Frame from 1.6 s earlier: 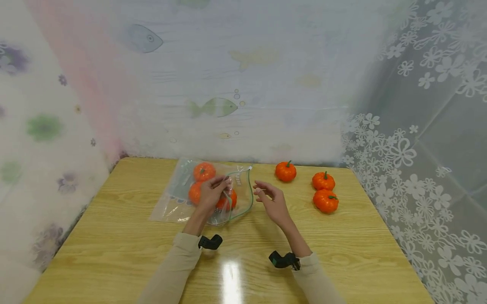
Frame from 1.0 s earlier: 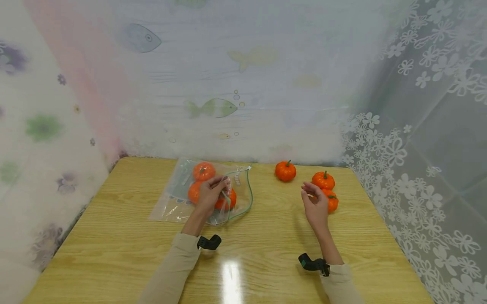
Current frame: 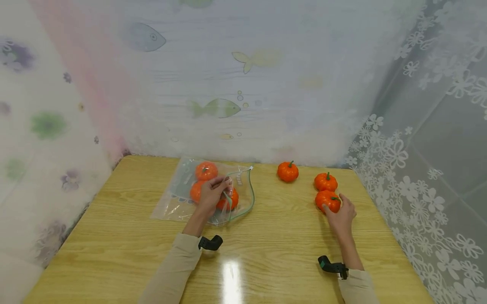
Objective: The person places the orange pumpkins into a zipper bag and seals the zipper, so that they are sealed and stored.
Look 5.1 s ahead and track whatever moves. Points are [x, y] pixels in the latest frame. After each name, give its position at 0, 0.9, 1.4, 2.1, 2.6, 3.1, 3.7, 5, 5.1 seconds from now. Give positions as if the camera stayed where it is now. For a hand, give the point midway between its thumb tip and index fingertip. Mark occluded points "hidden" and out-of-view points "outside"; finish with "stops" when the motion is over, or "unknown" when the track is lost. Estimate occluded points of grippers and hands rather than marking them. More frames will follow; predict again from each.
small orange pumpkin: [328, 202] [329, 203] [325, 198] [278, 212] [263, 218] [251, 211] [243, 207] [237, 204] [237, 205]
right hand: [330, 200] [330, 202] [325, 198] [282, 211] [268, 218] [254, 210] [244, 206] [239, 200] [238, 200]

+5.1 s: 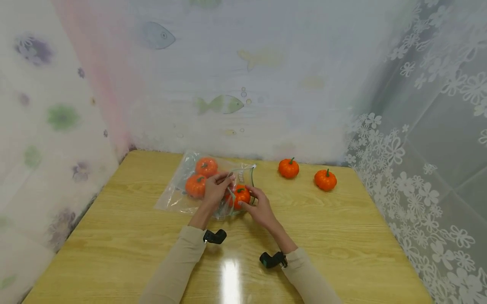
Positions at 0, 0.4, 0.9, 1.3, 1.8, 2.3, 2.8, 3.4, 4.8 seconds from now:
small orange pumpkin: [239, 198] [237, 194] [231, 194] [225, 198] stops
right hand: [240, 193] [236, 192] [230, 190] [228, 194] [237, 188] [261, 180] [282, 173] [290, 170] [290, 171]

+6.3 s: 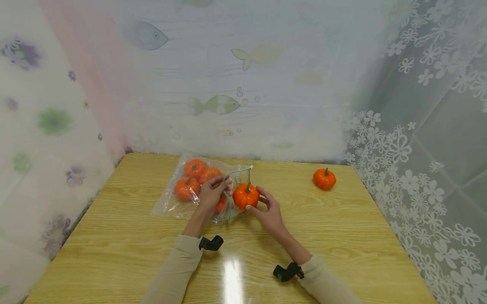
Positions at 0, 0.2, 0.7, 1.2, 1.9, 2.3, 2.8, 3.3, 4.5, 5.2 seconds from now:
small orange pumpkin: [246, 197] [241, 203] [240, 205] [231, 206] [223, 210] stops
right hand: [249, 196] [243, 200] [240, 203] [229, 202] [222, 206] [224, 203] [239, 199] [270, 196] [332, 177] [327, 175]

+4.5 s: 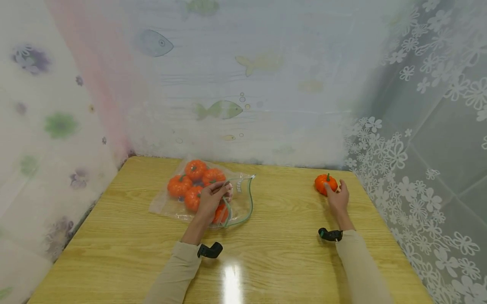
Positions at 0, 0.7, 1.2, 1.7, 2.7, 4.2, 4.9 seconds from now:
small orange pumpkin: [326, 184] [326, 184] [317, 185] [311, 185] [295, 191] [251, 206] [245, 198]
right hand: [332, 181] [327, 179] [317, 182] [313, 182] [295, 189] [251, 204] [244, 196]

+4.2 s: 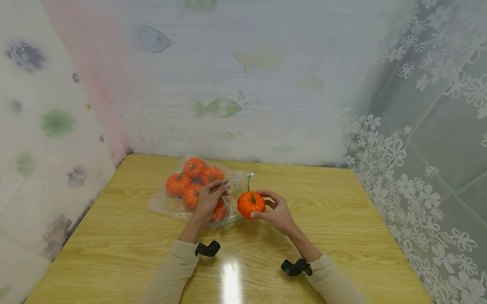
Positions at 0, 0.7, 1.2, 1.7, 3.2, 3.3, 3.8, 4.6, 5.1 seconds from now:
small orange pumpkin: [251, 205] [244, 197] [243, 196] [243, 195] [238, 186] [238, 186] [237, 186] [235, 185] [230, 187]
right hand: [251, 203] [244, 194] [238, 193] [239, 191] [236, 183] [236, 183] [233, 185] stops

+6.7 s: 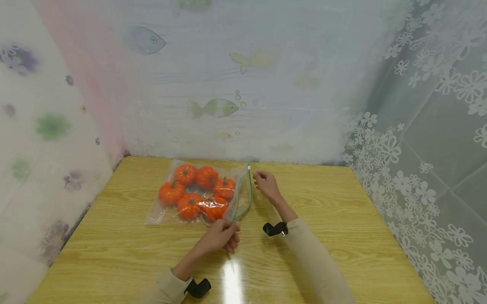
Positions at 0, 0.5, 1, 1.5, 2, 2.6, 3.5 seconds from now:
clear zipper bag: [200, 194] [199, 193] [201, 185] [206, 185] [207, 186] [208, 186] [208, 191]
small orange pumpkin: [189, 206] [189, 204] [187, 195] [190, 194] [192, 195] [193, 194] [195, 198]
small orange pumpkin: [216, 209] [214, 206] [210, 201] [212, 200] [215, 202] [217, 199] [220, 204]
small orange pumpkin: [185, 175] [184, 172] [191, 166] [195, 165] stops
small orange pumpkin: [171, 193] [170, 191] [174, 180] [178, 177] [180, 180] [181, 179] [181, 184]
left hand: [239, 228] [233, 215] [226, 212] [229, 218] [229, 216] [232, 215] [254, 237]
right hand: [252, 173] [243, 167] [248, 168] [254, 169] stops

